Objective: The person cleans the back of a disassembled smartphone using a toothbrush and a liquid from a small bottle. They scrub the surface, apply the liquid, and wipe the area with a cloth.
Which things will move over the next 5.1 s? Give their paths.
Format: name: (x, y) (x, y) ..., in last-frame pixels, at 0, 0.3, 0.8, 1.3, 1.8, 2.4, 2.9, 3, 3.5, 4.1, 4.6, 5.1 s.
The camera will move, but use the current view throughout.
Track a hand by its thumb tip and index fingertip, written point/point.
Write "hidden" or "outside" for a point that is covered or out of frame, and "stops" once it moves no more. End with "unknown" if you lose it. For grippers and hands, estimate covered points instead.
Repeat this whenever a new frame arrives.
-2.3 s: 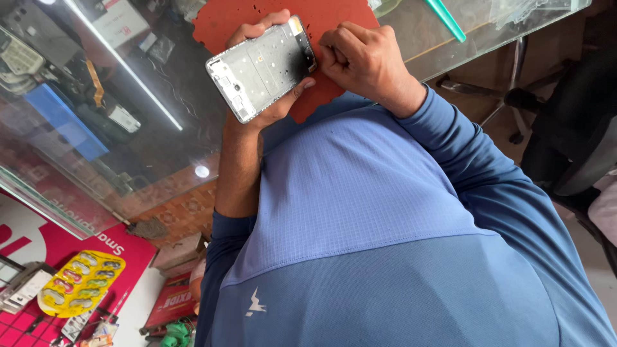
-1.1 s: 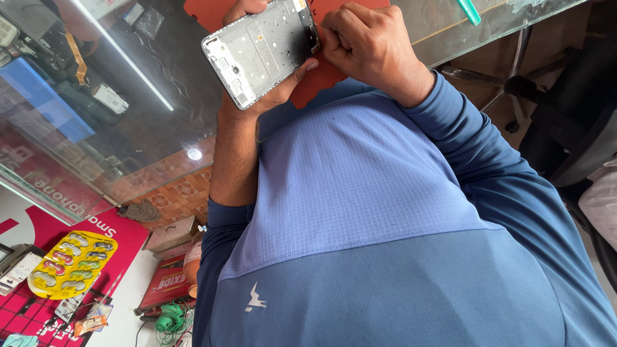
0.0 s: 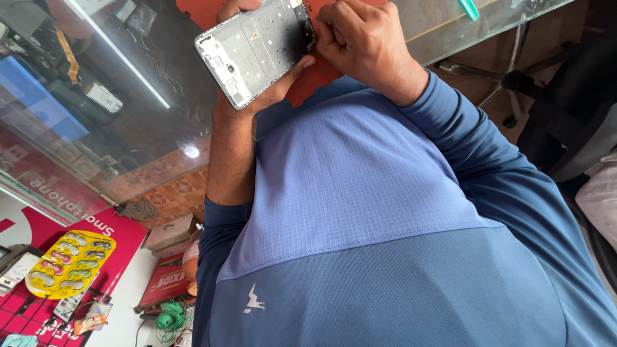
disassembled smartphone frame: (255, 51) (255, 51) (255, 51) (257, 50) (260, 50) (260, 52) (260, 52) (260, 51) (262, 56) (267, 59) stops
small metal scalpel blade: hidden hidden hidden hidden (315, 15) (315, 18) (314, 20) (314, 20) (314, 19) (318, 30) stops
left hand: (317, 58)/(307, 38) (315, 58)/(305, 36) (312, 61)/(301, 38) (312, 61)/(298, 31) (314, 61)/(265, 6) (316, 63)/(267, 9) (316, 62)/(265, 7) (317, 62)/(267, 8) (321, 64)/(270, 10) (326, 69)/(269, 24) (324, 67)/(270, 22) (324, 62)/(271, 19)
right hand: (322, 23)/(335, 28) (324, 26)/(333, 29) (324, 28)/(330, 28) (321, 26)/(332, 25) (323, 15)/(327, 14) (322, 29)/(328, 28) (323, 24)/(329, 22) (321, 27)/(327, 25) (318, 22)/(329, 22) (320, 35)/(333, 32) stops

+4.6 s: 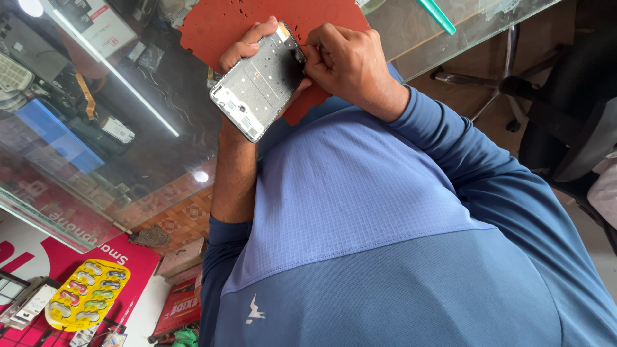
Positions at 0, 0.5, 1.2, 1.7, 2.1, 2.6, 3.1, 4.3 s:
right hand: (308, 51)/(318, 48) (309, 54)/(319, 51) (312, 48)/(317, 45) (308, 52)/(319, 50) (313, 50)/(319, 48) (312, 50)/(318, 48) (311, 42)/(315, 39) (309, 39)/(315, 37)

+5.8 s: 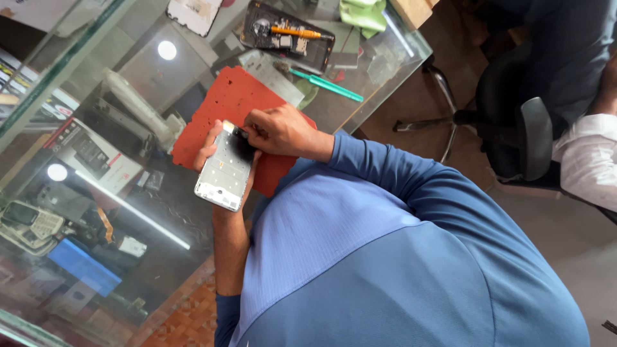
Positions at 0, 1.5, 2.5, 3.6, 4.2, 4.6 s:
disassembled smartphone frame: (226, 166) (232, 159) (227, 155) stops
green toothbrush: (324, 84) (324, 84) (306, 71) (278, 133) (255, 116) (281, 108)
small metal scalpel blade: hidden (247, 132) (258, 98) stops
left hand: (260, 151)/(217, 146) (266, 146)/(223, 140) (268, 146)/(220, 132) (264, 142)/(214, 132) (263, 142)/(212, 131) (265, 145)/(215, 135)
right hand: (248, 133)/(253, 127) (261, 130)/(266, 125) (332, 80)/(326, 68) (309, 146)/(277, 128) (287, 131)/(256, 111) (316, 134)/(294, 103)

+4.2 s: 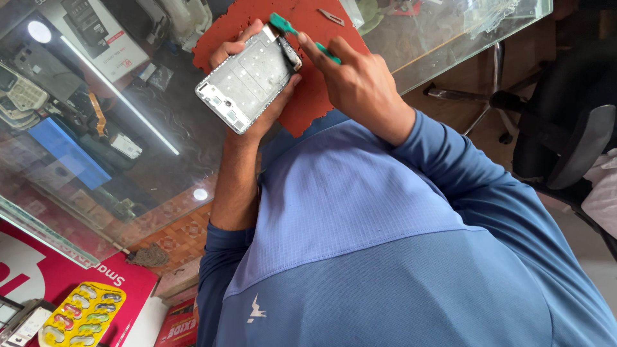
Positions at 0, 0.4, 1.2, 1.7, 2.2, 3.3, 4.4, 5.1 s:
disassembled smartphone frame: (248, 79) (251, 84) (310, 107) (299, 80) (297, 79) (295, 76) (275, 61) (274, 61)
green toothbrush: (310, 43) (355, 43) (333, 23) (288, 43) (287, 53) (313, 40) (339, 56) (328, 57)
left hand: (299, 78)/(245, 46) (302, 83)/(247, 52) (296, 79)/(292, 49) (280, 35)/(275, 46) (279, 33)/(277, 38) (269, 32)/(271, 30) (243, 16)/(243, 19) (242, 13)/(244, 29)
right hand: (332, 74)/(305, 37) (370, 89)/(362, 42) (317, 43)/(314, 42) (319, 75)/(289, 38) (316, 76)/(286, 49) (338, 73)/(309, 30) (368, 88)/(336, 46) (358, 89)/(330, 49)

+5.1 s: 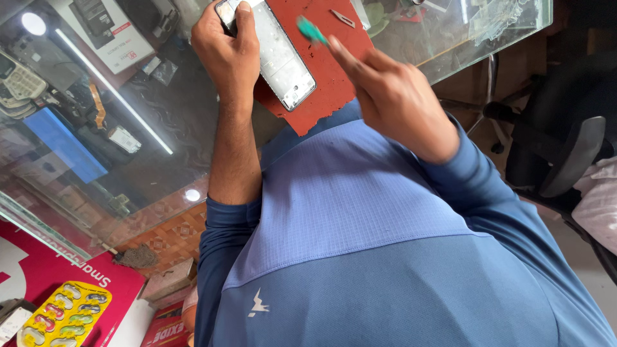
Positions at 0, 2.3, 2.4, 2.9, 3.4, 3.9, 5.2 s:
green toothbrush: (333, 48) (401, 31) stops
left hand: (242, 2)/(244, 18) (259, 2)/(251, 13) (258, 3)/(252, 13) (255, 0)/(243, 25) outside/(244, 25) outside/(245, 29) (251, 6)/outside
right hand: (360, 83)/(333, 41) (278, 5)/outside (280, 8)/outside (297, 51)/(302, 43) (312, 83)/(316, 78) (314, 82)/(320, 76) (272, 5)/outside

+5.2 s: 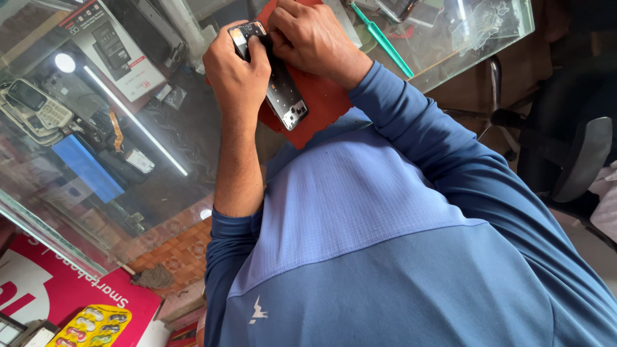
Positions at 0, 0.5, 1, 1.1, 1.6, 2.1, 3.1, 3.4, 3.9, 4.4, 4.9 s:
left hand: (254, 37)/(251, 29) (254, 38)/(249, 27) (253, 39)/(249, 28) (252, 39)/(249, 28) (254, 40)/(251, 39) (255, 43)/(253, 33) (261, 46)/(257, 28) (260, 46)/(258, 30) (259, 45)/(256, 54) (259, 43)/(250, 58) (259, 40)/(248, 64)
right hand: (272, 35)/(280, 29) (289, 50)/(291, 45) (297, 69)/(301, 66) (300, 74)/(304, 71) (315, 104)/(318, 103) (321, 95)/(322, 93) (287, 46)/(290, 42) (294, 62)/(295, 52) (302, 83)/(306, 77) (311, 103)/(314, 97) (323, 114)/(322, 109)

